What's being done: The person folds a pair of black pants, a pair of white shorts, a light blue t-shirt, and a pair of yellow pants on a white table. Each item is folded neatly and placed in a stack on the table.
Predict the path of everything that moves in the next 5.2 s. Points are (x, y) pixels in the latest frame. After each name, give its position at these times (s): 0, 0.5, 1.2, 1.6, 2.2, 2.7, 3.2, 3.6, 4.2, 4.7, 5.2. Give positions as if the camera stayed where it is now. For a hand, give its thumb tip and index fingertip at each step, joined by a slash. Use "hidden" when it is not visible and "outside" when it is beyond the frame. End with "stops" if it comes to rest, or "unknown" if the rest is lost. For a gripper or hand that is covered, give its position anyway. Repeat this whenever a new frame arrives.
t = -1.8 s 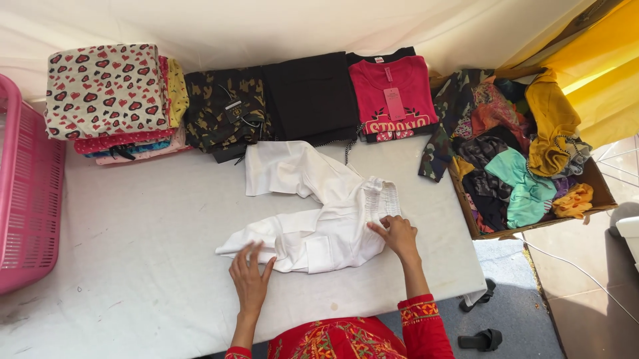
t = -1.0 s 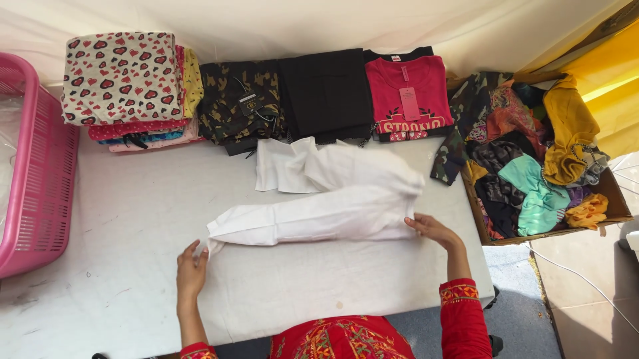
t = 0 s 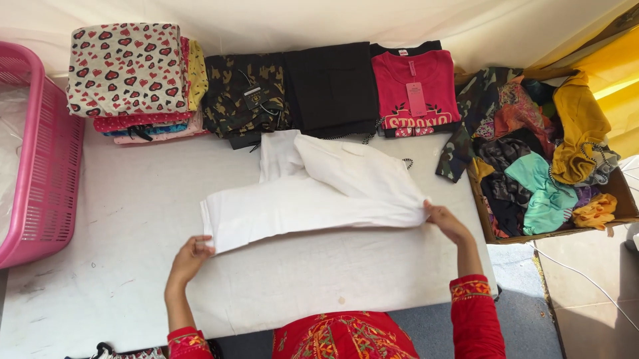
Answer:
white drawstring shorts: (321, 191) (316, 198) (323, 205) (322, 202) (331, 204) (320, 218) (326, 218) (337, 216) (328, 214) (330, 218) (330, 220)
left hand: (209, 250)/(210, 238) (215, 246)/(199, 243) (298, 242)/(286, 221) (234, 234)/(227, 229) (294, 175)/(301, 171) (259, 252)/(253, 246) (251, 219)/(246, 221) (234, 228)/(222, 220) (236, 234)/(233, 236) (255, 220)/(245, 219) (233, 228)/(230, 228)
right hand: (424, 202)/(418, 216) (412, 219)/(414, 215) (344, 255)/(341, 233) (420, 224)/(427, 217) (445, 196)/(448, 192) (416, 232)/(417, 235) (411, 199)/(410, 206) (429, 197)/(430, 193) (413, 230)/(425, 214) (435, 211)/(436, 218) (440, 190)/(430, 198)

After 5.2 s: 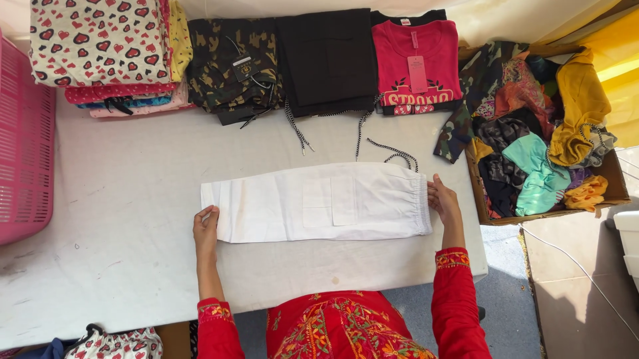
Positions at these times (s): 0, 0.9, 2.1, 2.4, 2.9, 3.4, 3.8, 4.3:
white drawstring shorts: (319, 203) (315, 207) (315, 205) (314, 202) (320, 206) (344, 202) stops
left hand: (217, 210)/(213, 209) (306, 216)/(296, 193) (208, 208)/(203, 210) (215, 216)/(201, 209) (218, 215)/(207, 210) (270, 211)/(260, 206) (283, 228)/(270, 210) (271, 224)/(262, 207)
right hand: (434, 175)/(424, 182) (314, 214)/(321, 190) (410, 190)/(445, 180) (325, 221)/(334, 196) (381, 201)/(398, 183) (321, 207)/(319, 198) (283, 203)/(285, 186) (271, 218)/(265, 196)

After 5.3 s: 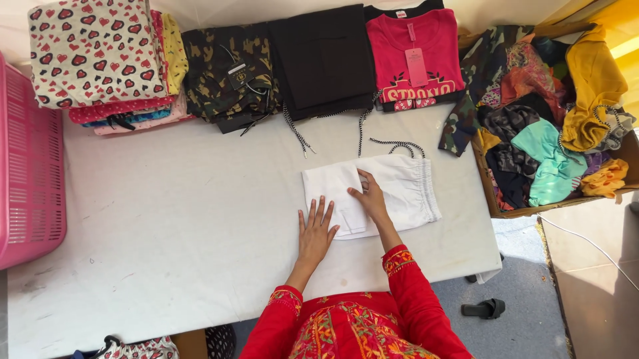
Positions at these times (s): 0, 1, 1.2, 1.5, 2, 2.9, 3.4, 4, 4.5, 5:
white drawstring shorts: (371, 195) (341, 200) (351, 209) (356, 209) (354, 208) (326, 172) (348, 214) (332, 89) (325, 58) (320, 53)
left hand: (337, 223)/(328, 200) (350, 232)/(345, 210) (345, 223)/(340, 205) (339, 233)/(315, 208) (359, 246)/(361, 220) (348, 196)/(350, 177) (316, 221)/(290, 202) (300, 90)/(287, 76) (328, 71)/(323, 47) (323, 72)/(317, 48)
right hand: (347, 188)/(354, 169) (339, 197)/(338, 191) (364, 205)/(370, 194) (355, 206)/(372, 184) (339, 216)/(343, 191) (372, 186)/(354, 179) (363, 197)/(340, 196) (362, 90)/(366, 78) (334, 63)/(340, 39) (336, 59)/(352, 35)

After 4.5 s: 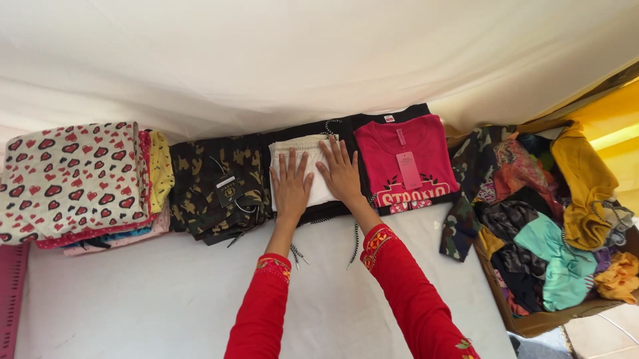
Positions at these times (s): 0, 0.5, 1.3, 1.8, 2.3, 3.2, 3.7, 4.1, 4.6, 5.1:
light blue printed t-shirt: (557, 259) (557, 259) (557, 259) (557, 259) (557, 259) (557, 259) (561, 256) (561, 262) outside outside
left hand: (312, 174)/(305, 152) (307, 176)/(299, 154) (311, 170)/(298, 148) (302, 229)/(293, 206) (339, 335)/(328, 308) (353, 322)/(351, 298) (358, 325)/(355, 301) (358, 321)/(355, 298) (344, 335)/(347, 317) outside
right hand: (317, 166)/(322, 142) (319, 166)/(334, 143) (318, 171)/(319, 149) (329, 234)/(347, 209) (363, 314)/(372, 289) (530, 286)/(532, 281) (521, 297)/(532, 299) (522, 283)/(528, 282) outside (370, 341)/(373, 310)

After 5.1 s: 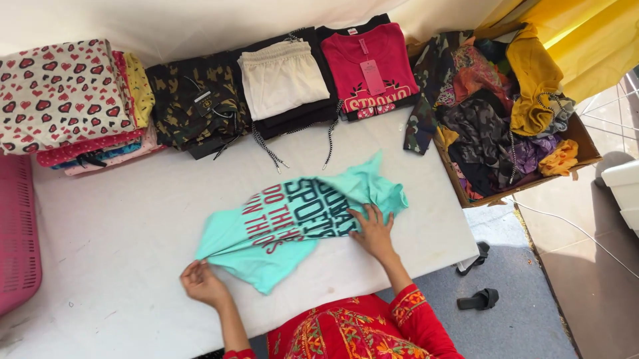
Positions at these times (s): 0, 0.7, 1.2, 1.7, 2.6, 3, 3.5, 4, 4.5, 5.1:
light blue printed t-shirt: (300, 221) (296, 221) (284, 188) (274, 209) (281, 166) (301, 185) (306, 213) (302, 204) (309, 198) (306, 182)
left hand: (203, 261)/(196, 263) (229, 244)/(214, 240) (187, 263)/(178, 247) (243, 250)/(241, 229) (177, 193)/(185, 185) (193, 255)/(207, 234) (221, 309)/(222, 294) (200, 248)/(189, 238) (214, 201)/(202, 197) (225, 170)/(203, 168)
right hand: (352, 235)/(353, 209) (371, 198)/(367, 180) (413, 193)/(411, 183) (358, 229)/(357, 217) (393, 107)/(399, 104) (427, 185)/(423, 183) (419, 234)/(414, 224) (404, 176)/(401, 175) (414, 175)/(417, 179) (370, 132)/(385, 122)

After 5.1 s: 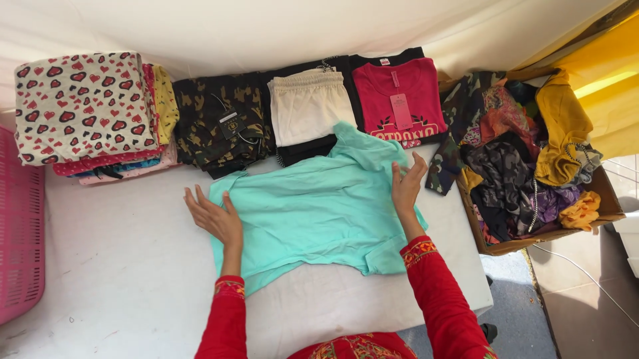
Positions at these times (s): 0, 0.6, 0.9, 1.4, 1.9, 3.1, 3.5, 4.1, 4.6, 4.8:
light blue printed t-shirt: (315, 211) (315, 210) (314, 207) (313, 220) (318, 224) (306, 227) (316, 229) (317, 225) (313, 215) (315, 219)
left hand: (231, 194)/(209, 189) (236, 309)/(229, 298) (222, 311)/(220, 306) (214, 321)/(216, 311) (218, 330)/(219, 315) (222, 330)/(221, 319) (219, 333)/(219, 322) (216, 323)/(216, 311) (209, 280)/(202, 277) (219, 304)/(196, 285)
right hand: (387, 168)/(403, 159) (395, 270)/(405, 242) (404, 266)/(410, 262) (436, 276)/(437, 274) (437, 294)/(438, 275) (375, 251)/(349, 237) (430, 276)/(422, 267) (425, 278)/(426, 274) (425, 216)/(420, 222) (422, 244)/(425, 232)

